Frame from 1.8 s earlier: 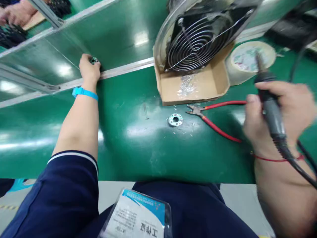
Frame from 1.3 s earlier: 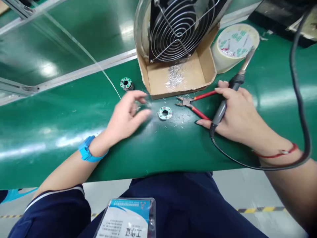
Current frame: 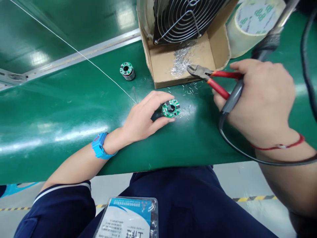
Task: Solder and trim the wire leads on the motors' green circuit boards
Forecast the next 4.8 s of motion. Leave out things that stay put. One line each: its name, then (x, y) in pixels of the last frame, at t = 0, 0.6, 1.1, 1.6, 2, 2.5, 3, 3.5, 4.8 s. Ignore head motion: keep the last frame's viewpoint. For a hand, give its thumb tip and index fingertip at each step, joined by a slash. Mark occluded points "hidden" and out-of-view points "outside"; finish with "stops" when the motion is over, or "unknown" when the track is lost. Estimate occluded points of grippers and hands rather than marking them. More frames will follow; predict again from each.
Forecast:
soldering iron: (253, 66) (275, 81) (262, 74) (261, 81) (281, 82) (228, 101) (219, 104) (210, 108) (190, 107)
red-handled cutting pliers: (213, 77) (211, 85) stops
motor with green circuit board: (169, 110) (133, 60) (96, 48) (60, 37) stops
motor with green circuit board: hidden hidden (129, 20) (106, 60) (138, 106) (181, 124) (180, 124) (180, 125) (168, 107)
left hand: (174, 118)/(174, 99) (140, 71)/(134, 45) (112, 24)/outside (112, 62)/(108, 53) (139, 112)/(140, 99) (183, 136)/(187, 116) (184, 137)/(191, 122) (183, 138)/(191, 119) (160, 123)/(160, 89)
right hand: (205, 94)/(224, 72) (247, 76)/(267, 41) (238, 77)/(255, 40) (234, 81)/(255, 40) (235, 87)/(261, 49) (187, 114)/(187, 76) (186, 114)/(182, 86) (186, 114)/(175, 96) (172, 113)/(163, 97)

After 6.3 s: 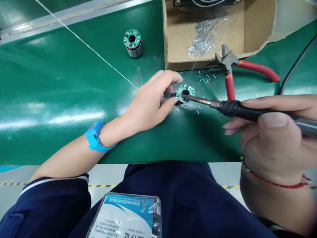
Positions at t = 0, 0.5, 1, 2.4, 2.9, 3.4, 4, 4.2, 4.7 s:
soldering iron: hidden hidden (293, 66) (305, 43) hidden hidden (268, 83) (260, 84) (253, 93)
red-handled cutting pliers: (237, 71) (237, 71) (237, 71) (240, 75) (236, 78) stops
motor with green circuit board: (133, 43) (133, 43) (133, 43) (133, 43) (133, 43) (136, 65) (199, 111) (198, 112) (201, 115)
motor with green circuit board: hidden (181, 95) (187, 97) hidden outside hidden hidden hidden hidden
left hand: (175, 95)/(181, 89) (178, 101)/(186, 88) (174, 105)/(193, 89) outside outside (143, 80)/(145, 63) (195, 129)/(201, 104) (198, 131)/(203, 107) (198, 133)/(202, 107)

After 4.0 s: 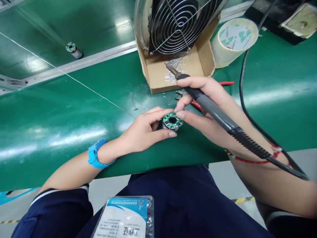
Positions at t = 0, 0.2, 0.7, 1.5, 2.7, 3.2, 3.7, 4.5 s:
soldering iron: (206, 102) (203, 103) (200, 108) (189, 114) hidden hidden (260, 81) (213, 96)
red-handled cutting pliers: (197, 97) (197, 97) (197, 97) (197, 97) (197, 97) (197, 97) (197, 97) (194, 114)
motor with green circuit board: (171, 122) (171, 123) (173, 125) (165, 115) (164, 110) (165, 109) (167, 111) (163, 113)
left hand: (177, 135)/(179, 116) (179, 137)/(180, 119) (179, 138)/(179, 119) (162, 115)/(164, 110) (155, 114)/(165, 106) (164, 118)/(171, 104) (164, 118)/(172, 103) (170, 120)/(167, 108)
right hand: (178, 114)/(176, 84) (176, 114)/(174, 87) (175, 116)/(175, 98) (165, 121)/(170, 98) unknown

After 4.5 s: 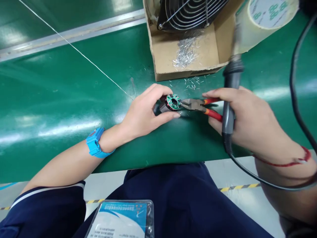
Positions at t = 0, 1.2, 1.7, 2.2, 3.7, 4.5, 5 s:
soldering iron: (231, 86) hidden (230, 106) hidden (269, 52) (261, 73) (258, 73)
red-handled cutting pliers: (207, 106) (220, 78) (220, 78) (220, 78) (218, 77) (220, 77) (220, 77)
motor with green circuit board: (171, 103) (166, 99) (165, 100) (163, 102) (109, 1) outside outside
motor with green circuit board: hidden hidden hidden hidden outside (61, 6) (124, 26)
motor with green circuit board: hidden hidden hidden hidden outside outside (123, 30)
left hand: (177, 113)/(174, 98) (166, 109)/(176, 95) (168, 109)/(176, 96) (168, 111)/(176, 96) (124, 31)/(117, 24) (80, 21)/(71, 15) (100, 7)/outside

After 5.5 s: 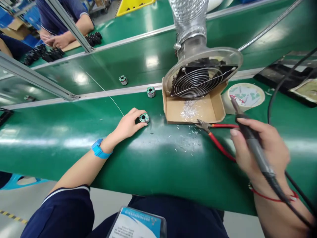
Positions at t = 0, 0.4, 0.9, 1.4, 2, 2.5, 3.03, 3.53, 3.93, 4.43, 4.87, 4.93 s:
soldering iron: (252, 140) (222, 147) (220, 153) (203, 142) (196, 151) (227, 159) (227, 160) (232, 150) (236, 143) (240, 136) (222, 140) (226, 139)
red-handled cutting pliers: (212, 131) (212, 131) (212, 131) (212, 131) (212, 131) (212, 131) (212, 131) (212, 131) (212, 131) (217, 144) (204, 148) (206, 142)
motor with green circuit board: (144, 118) (184, 150) (185, 157) (182, 147) (180, 139) (181, 138) (181, 139) (181, 138) (181, 139) (181, 141) (178, 140) (177, 138)
left hand: (146, 124)/(148, 115) (190, 164)/(190, 145) (191, 173)/(190, 154) (181, 152)/(184, 141) (172, 148)/(179, 134) (165, 139)/(169, 141) (173, 138)/(178, 134) (177, 140)/(183, 132) (178, 144)/(187, 132) (183, 148)/(181, 137) (179, 145)/(180, 135) (179, 143)/(179, 132)
right hand: (228, 133)/(233, 119) (192, 147)/(198, 123) (190, 148)/(191, 128) (180, 149)/(190, 127) (180, 144)/(181, 135) (218, 156)/(217, 146) (217, 155)/(216, 147) unknown

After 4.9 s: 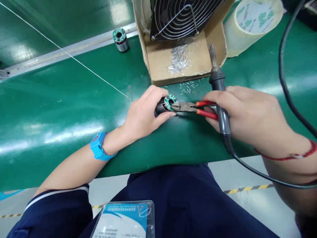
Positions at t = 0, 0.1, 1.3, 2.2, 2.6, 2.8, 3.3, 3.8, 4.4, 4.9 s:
soldering iron: (219, 93) (224, 90) (266, 75) (220, 99) (212, 101) (211, 103) (179, 105) (235, 110) (222, 124) (224, 119)
red-handled cutting pliers: (199, 108) (202, 100) (209, 82) stops
motor with green circuit board: (120, 40) (120, 40) (115, 47) (176, 116) (175, 118) (176, 118) (166, 105) (168, 106) stops
motor with green circuit board: (168, 104) (167, 101) (42, 15) stops
left hand: (169, 113)/(168, 100) (168, 109)/(167, 95) (127, 60)/(122, 37) (180, 130)/(184, 113) (180, 131)/(185, 112) (183, 133)/(185, 113) (160, 114)/(163, 101) (150, 109)/(160, 101) (154, 109)/(164, 100) (165, 113)/(171, 100)
right hand: (204, 113)/(203, 101) (205, 105)/(206, 91) (236, 78)/(252, 54) (179, 106)/(179, 79) (181, 104)/(177, 83) (181, 107)/(178, 87) (166, 111)/(164, 94) (208, 110)/(213, 95) (202, 124)/(207, 112) (208, 115)/(210, 109)

